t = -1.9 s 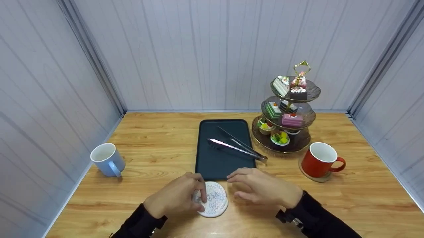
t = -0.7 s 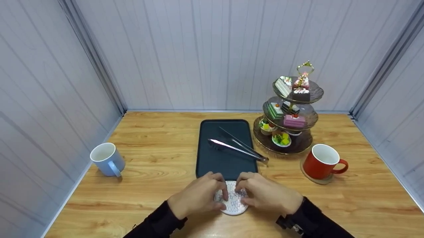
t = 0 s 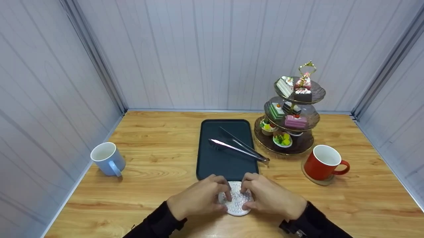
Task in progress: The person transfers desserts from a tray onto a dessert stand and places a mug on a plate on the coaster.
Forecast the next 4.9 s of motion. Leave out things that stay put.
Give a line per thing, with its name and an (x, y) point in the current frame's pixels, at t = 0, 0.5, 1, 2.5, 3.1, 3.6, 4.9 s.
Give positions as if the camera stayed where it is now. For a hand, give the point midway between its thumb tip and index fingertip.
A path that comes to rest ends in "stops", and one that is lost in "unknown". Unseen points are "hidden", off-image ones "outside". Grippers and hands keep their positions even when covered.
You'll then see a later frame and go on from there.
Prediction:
white speckled round coaster: (237, 198) (244, 199) (255, 200) (273, 188) (281, 179) (283, 176) (283, 172)
left hand: (225, 204) (225, 197) (220, 185) (206, 174) (194, 167) (186, 161) (154, 146)
right hand: (240, 199) (248, 199) (259, 199) (277, 188) (285, 184) (288, 183) (274, 162)

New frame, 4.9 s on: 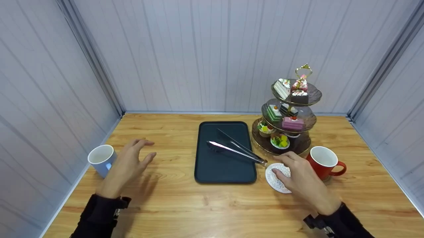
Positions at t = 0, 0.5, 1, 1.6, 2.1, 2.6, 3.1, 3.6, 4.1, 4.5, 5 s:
light blue mug: (103, 161) (103, 161) (103, 161) (103, 161) (110, 160) (109, 160) (110, 160) (113, 161) (121, 160) (134, 156) (148, 151)
left hand: (152, 148) (138, 144) (122, 142) (101, 143) (92, 148) (91, 152) (90, 156) (90, 155) (98, 152) (112, 147) (130, 141)
right hand: (272, 163) (265, 163) (257, 162) (249, 164) (241, 164) (235, 165) (231, 166) (226, 167) (222, 167) (219, 167) (216, 166)

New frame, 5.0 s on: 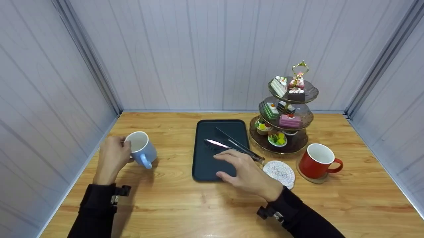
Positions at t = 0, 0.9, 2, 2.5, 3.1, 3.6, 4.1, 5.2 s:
light blue mug: (141, 149) (167, 144) (194, 143) (205, 144) (210, 144) (214, 143) (218, 143) (218, 143)
left hand: (127, 140) (156, 134) (183, 133) (193, 133) (199, 135) (203, 133) (206, 134) (208, 135)
right hand: (213, 164) (211, 162) (217, 157) (217, 157) (214, 160) (212, 163) stops

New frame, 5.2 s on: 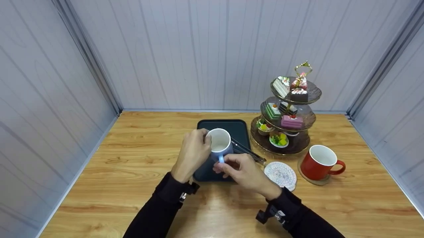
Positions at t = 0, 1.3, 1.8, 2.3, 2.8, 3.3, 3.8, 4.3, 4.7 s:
light blue mug: (220, 145) (224, 144) (226, 147) (235, 148) (245, 148) (255, 148) (264, 150) (272, 151) (278, 154)
left hand: (209, 135) (214, 133) (214, 135) (207, 137) (194, 141) (183, 145) (173, 147) (167, 149) (163, 149)
right hand: (215, 166) (226, 163) (232, 164) (241, 164) (253, 164) (263, 165) (272, 164) (281, 165) (288, 167)

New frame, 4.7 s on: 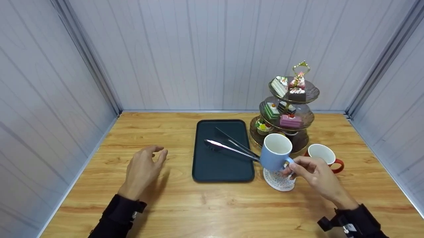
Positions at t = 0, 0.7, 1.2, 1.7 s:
light blue mug: (276, 153) (281, 157) (282, 161) (281, 165)
right hand: (286, 166) (293, 171) (294, 173) (293, 175)

